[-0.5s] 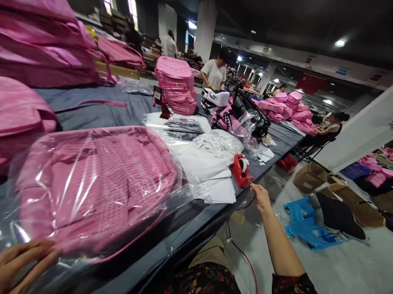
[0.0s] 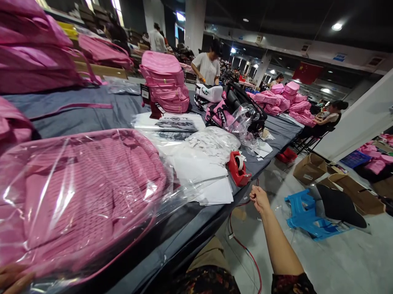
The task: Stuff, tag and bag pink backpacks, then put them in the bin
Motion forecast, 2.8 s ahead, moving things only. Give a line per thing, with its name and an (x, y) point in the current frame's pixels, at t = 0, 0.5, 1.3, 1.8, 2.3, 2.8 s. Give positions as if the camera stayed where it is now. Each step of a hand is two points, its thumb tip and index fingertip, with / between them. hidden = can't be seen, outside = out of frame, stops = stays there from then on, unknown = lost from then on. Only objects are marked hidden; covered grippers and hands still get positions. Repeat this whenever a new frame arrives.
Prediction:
strip of clear tape: (257, 184) (205, 252) (47, 241) (71, 229) hidden hidden
right hand: (252, 183)/(255, 189) (186, 261)/(193, 245) (74, 242)/(80, 232) (84, 225)/(95, 209) (99, 280)/(55, 275) (83, 280)/(52, 273)

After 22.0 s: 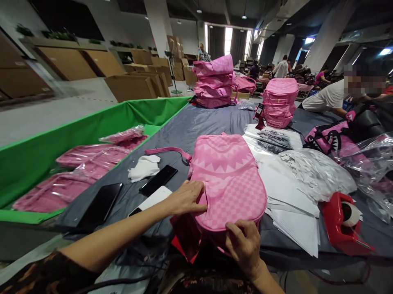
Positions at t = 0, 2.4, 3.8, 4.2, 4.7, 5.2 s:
pink shark-pattern backpack with tag: (226, 181) (227, 175) (225, 170) (217, 189) (216, 181) (209, 176)
left hand: (206, 205)/(200, 198) (249, 224)/(247, 224) (192, 205)/(208, 193) (183, 205)/(188, 202) (208, 224)/(212, 210) outside/(203, 276)

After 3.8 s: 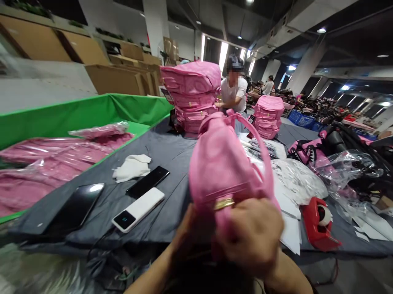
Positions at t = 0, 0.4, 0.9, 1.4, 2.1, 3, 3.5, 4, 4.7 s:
pink shark-pattern backpack with tag: (226, 171) (214, 190) (213, 183) (207, 178) stops
thin white paper sheet: hidden hidden hidden hidden hidden (280, 224) (265, 258) outside (245, 262)
left hand: (193, 204)/(206, 194) (180, 206)/(183, 204) (206, 224)/(208, 211) outside/(202, 273) (224, 247)/(220, 236) (221, 247)/(221, 230) (260, 253)/(255, 258) (230, 234)/(228, 226) (233, 245)/(236, 244)
right hand: (220, 215)/(226, 222) (184, 269)/(186, 268) (232, 233)/(243, 215) (218, 241)/(220, 227) (225, 245)/(226, 240) (280, 214)/(279, 218) (257, 257)/(259, 242) (263, 271)/(263, 277) (226, 215)/(232, 224)

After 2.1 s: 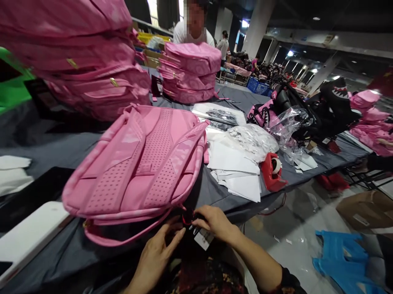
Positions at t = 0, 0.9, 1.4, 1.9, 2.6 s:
thin white paper sheet: hidden (243, 185) (229, 221) (234, 247) (210, 233)
left hand: (186, 229)/(183, 219) (184, 230)/(181, 213) (224, 220)/(221, 224) (192, 213)/(191, 205) (199, 222)/(203, 218)
right hand: (189, 225)/(191, 219) (243, 177)/(243, 180) (221, 225)/(224, 209) (231, 230)/(233, 233) (181, 197)/(193, 203)

